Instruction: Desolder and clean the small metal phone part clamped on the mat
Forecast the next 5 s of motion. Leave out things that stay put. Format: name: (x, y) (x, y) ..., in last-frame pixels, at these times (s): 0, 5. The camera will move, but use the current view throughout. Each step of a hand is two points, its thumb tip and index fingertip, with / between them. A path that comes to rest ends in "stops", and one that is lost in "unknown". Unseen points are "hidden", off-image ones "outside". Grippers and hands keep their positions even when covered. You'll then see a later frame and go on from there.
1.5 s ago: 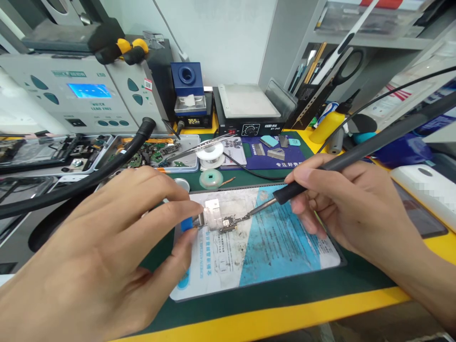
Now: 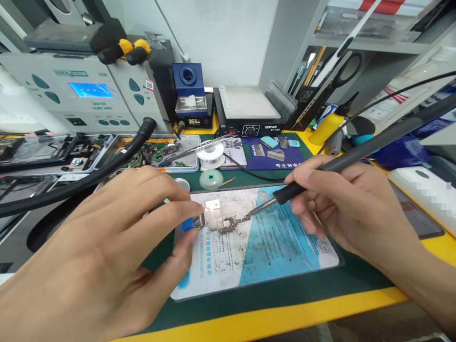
black-handled soldering iron: (333, 165) (349, 180)
right hand: (291, 169)/(293, 184) (299, 181)/(305, 195)

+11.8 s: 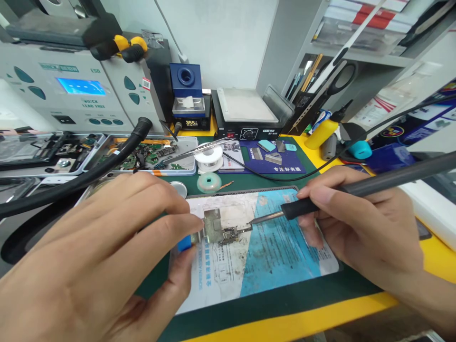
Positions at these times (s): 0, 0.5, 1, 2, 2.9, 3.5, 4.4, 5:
black-handled soldering iron: (349, 191) (348, 192) (359, 168) (375, 187) (364, 204) (366, 162) (361, 165) (355, 197)
left hand: (194, 259)/(199, 235) (185, 245)/(202, 231) (182, 240)/(202, 231) (183, 247)/(196, 230) (185, 246)/(202, 228) (185, 244)/(200, 222) (184, 242)/(198, 226) (184, 243)/(198, 227)
right hand: (301, 188)/(307, 201) (300, 189)/(306, 203) (311, 165)/(303, 191) (290, 183)/(283, 192) (290, 191)/(280, 199) (301, 158)/(299, 181) (295, 172)/(289, 176) (285, 194)/(279, 193)

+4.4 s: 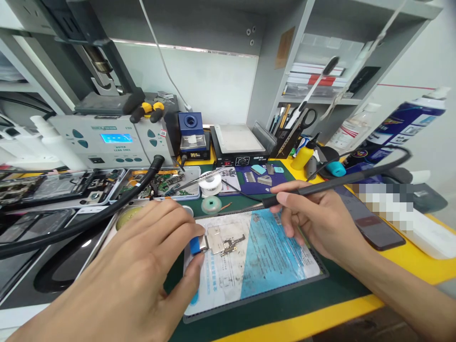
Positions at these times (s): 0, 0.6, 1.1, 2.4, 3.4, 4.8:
black-handled soldering iron: (313, 188) (313, 211) (315, 216) (305, 184) (313, 215) (308, 186)
right hand: (272, 194)/(271, 197) (269, 211)/(265, 210) (271, 214)/(268, 218) (272, 187)/(280, 213) (272, 211)/(268, 213) (277, 188)/(281, 200)

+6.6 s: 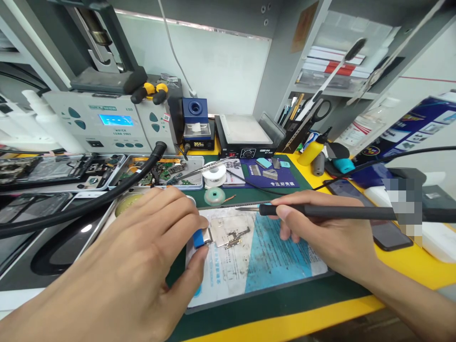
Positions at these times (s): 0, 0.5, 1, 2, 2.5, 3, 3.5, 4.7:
black-handled soldering iron: (319, 211) (322, 183) (320, 180) (324, 186) (323, 205) (319, 209) (318, 212) (317, 206)
right hand: (275, 207)/(271, 210) (288, 178)/(285, 191) (288, 178)/(286, 190) (289, 188)/(283, 184) (275, 204)/(273, 199) (272, 207)/(269, 203) (271, 211)/(266, 207) (273, 205)/(268, 202)

